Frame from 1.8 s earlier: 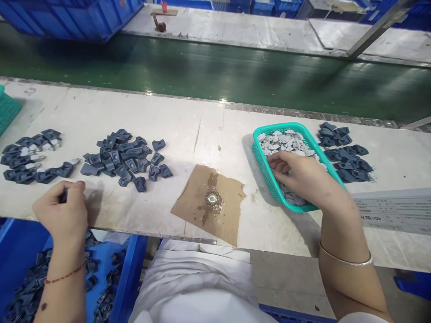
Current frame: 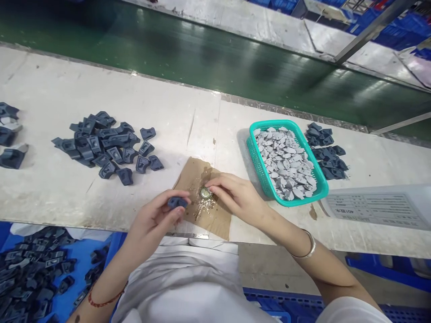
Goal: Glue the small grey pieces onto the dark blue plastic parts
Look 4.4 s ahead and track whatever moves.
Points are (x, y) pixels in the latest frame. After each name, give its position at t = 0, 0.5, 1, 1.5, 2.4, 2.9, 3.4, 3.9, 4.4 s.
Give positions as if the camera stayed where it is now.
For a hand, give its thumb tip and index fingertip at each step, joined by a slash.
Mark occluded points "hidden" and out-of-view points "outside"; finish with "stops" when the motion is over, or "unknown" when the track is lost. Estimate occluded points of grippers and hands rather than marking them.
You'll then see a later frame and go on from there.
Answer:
dark blue plastic part: (177, 203) (184, 199) (191, 202) (192, 204) (192, 207) (185, 209) (96, 187) outside (16, 163)
small grey piece: (206, 189) (205, 192) (203, 195) (200, 199) (201, 201) (198, 205) (104, 179) (9, 153) (25, 152)
small grey piece: hidden hidden hidden hidden hidden hidden hidden (265, 152) (243, 176)
left hand: (183, 207)/(188, 198) (187, 204)/(194, 193) (190, 202)/(193, 215) (192, 204)/(196, 215) (194, 210)/(199, 205) (189, 211)/(194, 207) unknown
right hand: (211, 188)/(205, 192) (204, 194)/(198, 196) (208, 193)/(204, 194) (202, 198)/(200, 199) (200, 203)/(207, 204) (209, 196)/(207, 201) (266, 163)/(256, 158) (264, 156)/(263, 154) (245, 171)/(250, 175)

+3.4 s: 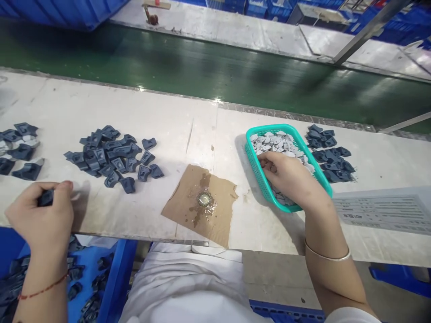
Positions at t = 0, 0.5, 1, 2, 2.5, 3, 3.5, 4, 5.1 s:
dark blue plastic part: (101, 196) (19, 175) (29, 176) stops
dark blue plastic part: hidden hidden (127, 185) (174, 205) (180, 204) (186, 208) (186, 209) (185, 211) (45, 193)
small grey piece: (112, 190) (32, 167) (39, 166) stops
small grey piece: hidden (261, 158) (236, 183) (214, 190) (202, 198) (202, 196) (195, 202) (194, 206) (62, 190)
right hand: (265, 168)/(254, 163) (261, 161)/(260, 159) (238, 178)/(244, 181) (213, 196)/(209, 189) (205, 200)/(196, 197) (204, 198)/(199, 196) (199, 204)/(194, 201) (197, 210)/(193, 208) (265, 170)/(258, 170)

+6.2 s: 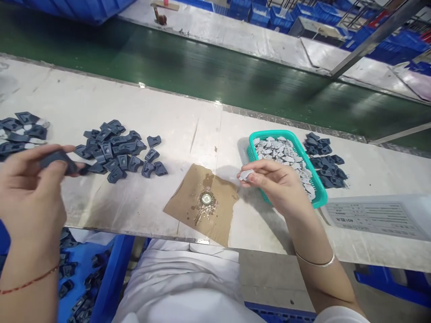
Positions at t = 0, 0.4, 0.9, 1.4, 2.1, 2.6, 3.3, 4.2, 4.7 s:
dark blue plastic part: (57, 161) (166, 197) (184, 206) (184, 207) (191, 205) (195, 209) (195, 213) (137, 190) (98, 180)
small grey piece: (48, 163) (42, 156) (42, 156) (42, 156) (42, 156) (42, 156) (42, 156) (42, 156) hidden
small grey piece: (246, 175) (221, 191) hidden hidden (212, 194) (206, 203) (204, 208) hidden hidden
left hand: (77, 163)/(67, 144) (174, 200)/(167, 189) (191, 211)/(182, 202) (193, 212)/(182, 210) (197, 213)/(199, 206) (202, 216)/(201, 210) (199, 217)/(202, 212) (146, 192)/(144, 182) (67, 170)/(68, 156)
right hand: (246, 175)/(243, 170) (221, 189)/(222, 189) (209, 192)/(218, 203) (204, 196)/(215, 207) (212, 187)/(221, 195) (204, 199)/(215, 207) (202, 203)/(213, 212) (250, 175)/(240, 186) (267, 172)/(265, 170)

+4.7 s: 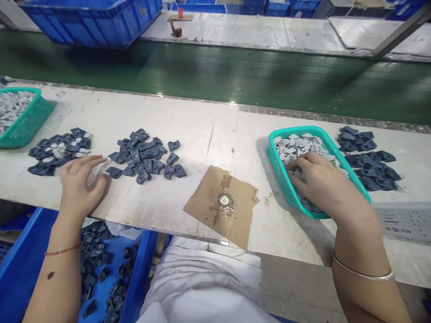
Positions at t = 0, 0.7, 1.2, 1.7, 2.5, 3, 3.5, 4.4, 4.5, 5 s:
dark blue plastic part: (129, 181) (85, 169) stops
dark blue plastic part: (114, 171) (124, 175) (178, 195) (201, 201) (203, 197) (199, 200) (202, 201) (210, 206) (210, 206) (209, 209)
small grey piece: hidden hidden (288, 163) (274, 170) (226, 193) (223, 195) (227, 194) (219, 200) (219, 199) (220, 204)
left hand: (105, 173)/(105, 162) (134, 183)/(121, 166) (181, 196)/(182, 184) (206, 205)/(207, 196) (207, 205)/(209, 190) (204, 205)/(206, 195) (207, 208)/(200, 204) (211, 217)/(207, 214) (213, 216)/(207, 212) (212, 214)/(217, 205)
right hand: (289, 173)/(287, 170) (287, 171)/(281, 165) (287, 167)/(279, 160) (276, 168)/(270, 165) (229, 199)/(222, 195) (227, 202)/(220, 202) (229, 201)/(232, 196) (220, 206)/(224, 205) (222, 206)/(225, 205) (222, 210)/(220, 208)

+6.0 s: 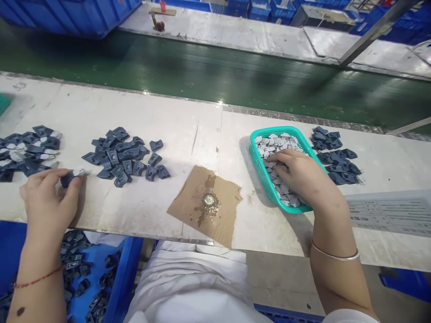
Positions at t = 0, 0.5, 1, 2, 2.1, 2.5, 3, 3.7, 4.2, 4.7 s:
dark blue plastic part: (67, 179) (49, 173) (49, 173) (49, 173) (49, 173) (49, 173) (49, 173) (49, 173) (49, 173) hidden
dark blue plastic part: (92, 158) (92, 158) (96, 164) (175, 207) (179, 206) (196, 207) (197, 208) (201, 212) (170, 197) (52, 170)
small grey piece: (79, 172) (72, 169) (64, 165) (64, 165) (64, 165) (64, 165) (64, 165) (64, 165) (64, 165) hidden
small grey piece: hidden (267, 157) (244, 181) (219, 195) (216, 196) (206, 201) (203, 203) (200, 200) (167, 188) (66, 163)
left hand: (84, 179)/(75, 178) (101, 165)/(98, 154) (108, 167)/(101, 157) (188, 211)/(183, 205) (192, 210)/(189, 204) (199, 210)/(209, 207) (202, 211)/(209, 209) (205, 207)/(208, 216) (170, 193)/(177, 193) (67, 168)/(60, 162)
right hand: (276, 164)/(265, 163) (271, 157)/(262, 153) (248, 177)/(242, 175) (206, 198)/(212, 206) (207, 196)/(212, 204) (210, 195)/(213, 201) (205, 200)/(207, 208) (194, 220)/(193, 197) (250, 168)/(242, 159) (264, 158)/(262, 157)

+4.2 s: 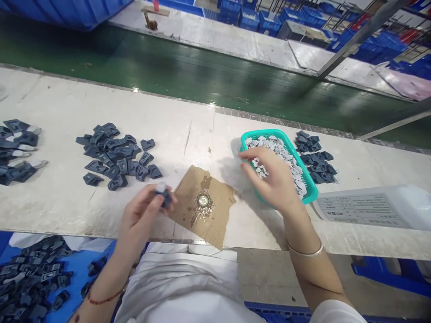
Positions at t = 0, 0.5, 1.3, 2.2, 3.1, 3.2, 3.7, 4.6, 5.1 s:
dark blue plastic part: (164, 196) (28, 170) (34, 168) stops
dark blue plastic part: (96, 166) (96, 166) (65, 184) (180, 205) (176, 206) (178, 207) (173, 205) (189, 225) (189, 225)
small grey piece: (160, 188) (46, 162) stops
small grey piece: hidden hidden (259, 158) hidden hidden (210, 193) (209, 192) (197, 218) (195, 221)
left hand: (163, 193)/(169, 192) (46, 167)/(37, 161) (87, 186)/(74, 176) (185, 210)/(189, 203) (183, 209)/(187, 203) (185, 210)/(187, 204) (183, 209)/(187, 195) (198, 227)/(201, 231) (200, 228)/(194, 238)
right hand: (241, 168)/(234, 159) (254, 159)/(252, 158) (258, 154)/(255, 155) (196, 195)/(206, 202) (205, 189)/(212, 197) (205, 189)/(212, 196) (208, 183)/(210, 191) (196, 214)/(197, 222) (198, 219)/(197, 226)

